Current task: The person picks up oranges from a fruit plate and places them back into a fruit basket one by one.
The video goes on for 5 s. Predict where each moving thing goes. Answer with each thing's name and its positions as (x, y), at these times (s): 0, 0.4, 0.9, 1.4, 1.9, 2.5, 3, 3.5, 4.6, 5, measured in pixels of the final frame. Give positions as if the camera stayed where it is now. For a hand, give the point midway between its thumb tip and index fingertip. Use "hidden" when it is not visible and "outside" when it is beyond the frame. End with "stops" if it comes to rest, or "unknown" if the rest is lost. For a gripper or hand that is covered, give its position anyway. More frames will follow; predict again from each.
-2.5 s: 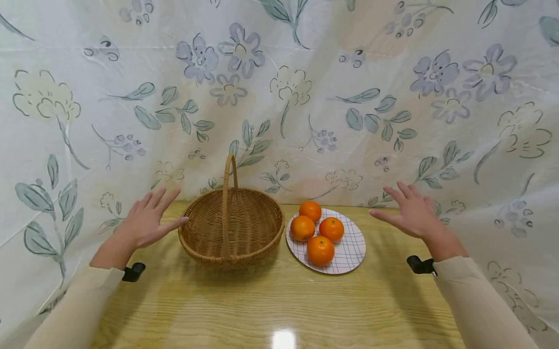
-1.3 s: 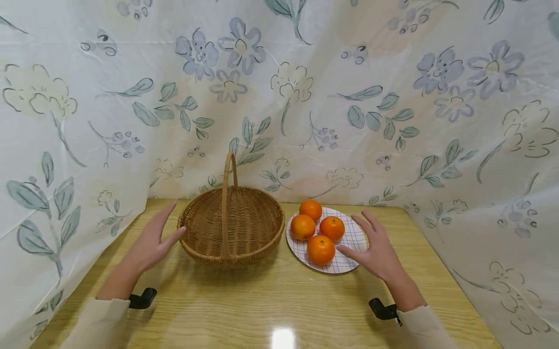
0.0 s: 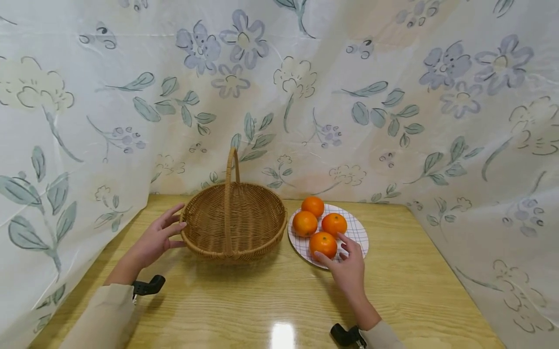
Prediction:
orange: (323, 246) (322, 246) (322, 246) (325, 242) (323, 234) (314, 214) (295, 200) (277, 193) (235, 193) (229, 200)
right hand: (329, 243) (324, 243) (323, 243) (326, 239) (323, 232) (312, 210) (291, 194) (271, 187) (230, 187) (224, 195)

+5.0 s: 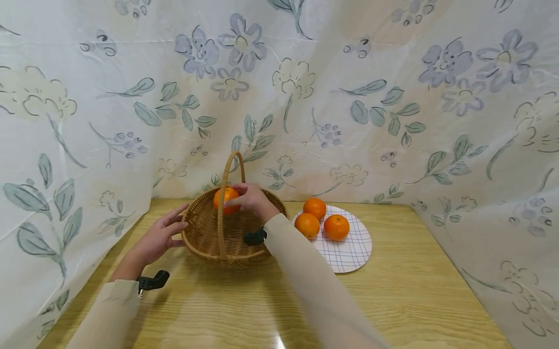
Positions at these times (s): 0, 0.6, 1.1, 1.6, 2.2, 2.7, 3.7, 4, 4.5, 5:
orange: (227, 202) (225, 208) (245, 225) stops
orange: (336, 228) (336, 228) (336, 228) (336, 228) (336, 228) (336, 228) (336, 228) (344, 214) stops
right hand: (226, 197) (224, 205) (225, 205) (240, 194) (275, 194) (313, 208) (341, 212) (337, 213) stops

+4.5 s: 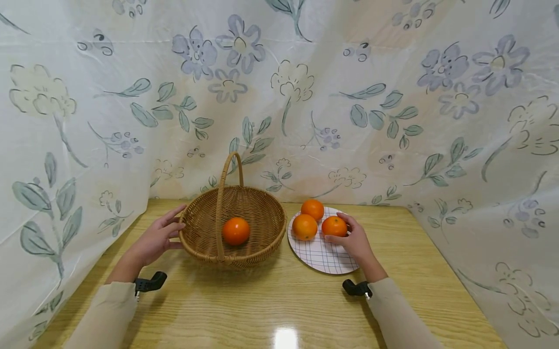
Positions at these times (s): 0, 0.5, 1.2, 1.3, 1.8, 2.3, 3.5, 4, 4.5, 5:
orange: (335, 229) (335, 227) (332, 229) (330, 229) (318, 223) (320, 215) (294, 196) (281, 193) (269, 193) (264, 195)
right hand: (334, 224) (335, 224) (329, 225) (327, 224) (314, 219) (302, 210) (270, 191) (257, 186) (244, 184) (239, 187)

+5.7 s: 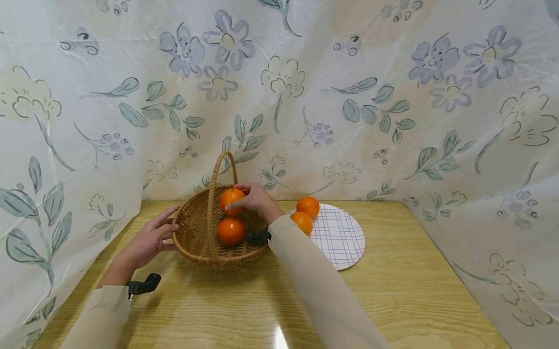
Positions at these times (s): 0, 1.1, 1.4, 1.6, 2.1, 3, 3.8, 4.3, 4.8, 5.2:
orange: (232, 202) (217, 242) stops
orange: (302, 224) (302, 224) (302, 224) (302, 224) (302, 224) (302, 224) (285, 235) (285, 232) (290, 215) (270, 207)
right hand: (230, 197) (232, 198) (242, 189) (257, 186) (297, 189) (304, 220) (298, 229) (300, 226) (297, 208) (278, 201)

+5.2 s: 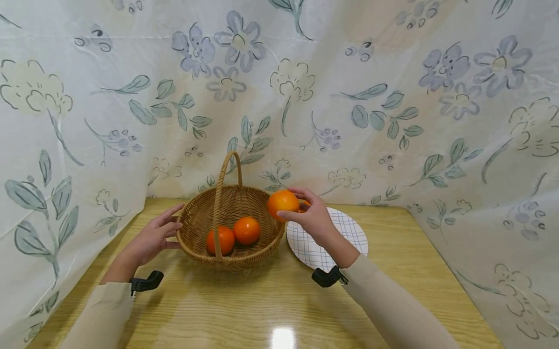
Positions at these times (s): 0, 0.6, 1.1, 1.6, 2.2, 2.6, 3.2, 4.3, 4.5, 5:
orange: (283, 206) (249, 193) (234, 196) (229, 205) (228, 215) (231, 221) stops
right hand: (284, 202) (249, 189) (232, 191) (227, 201) (227, 206) (230, 203) (257, 195) (317, 207) stops

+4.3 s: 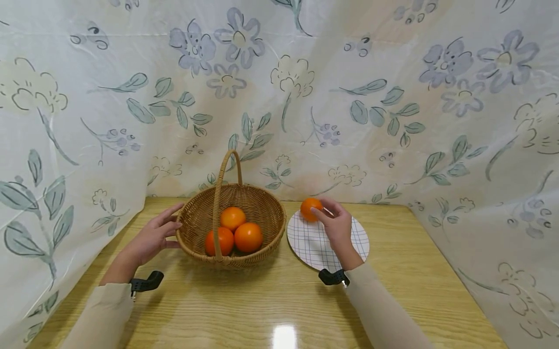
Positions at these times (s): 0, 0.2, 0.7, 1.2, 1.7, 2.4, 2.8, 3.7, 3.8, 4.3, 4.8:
orange: (312, 209) (312, 209) (312, 209) (312, 209) (313, 208) (311, 205) (309, 200) (272, 186) (267, 185) (257, 188) (253, 201)
right hand: (318, 204) (321, 204) (318, 203) (314, 206) (313, 206) (312, 202) (309, 197) (271, 182) (267, 181) (256, 184) (250, 198)

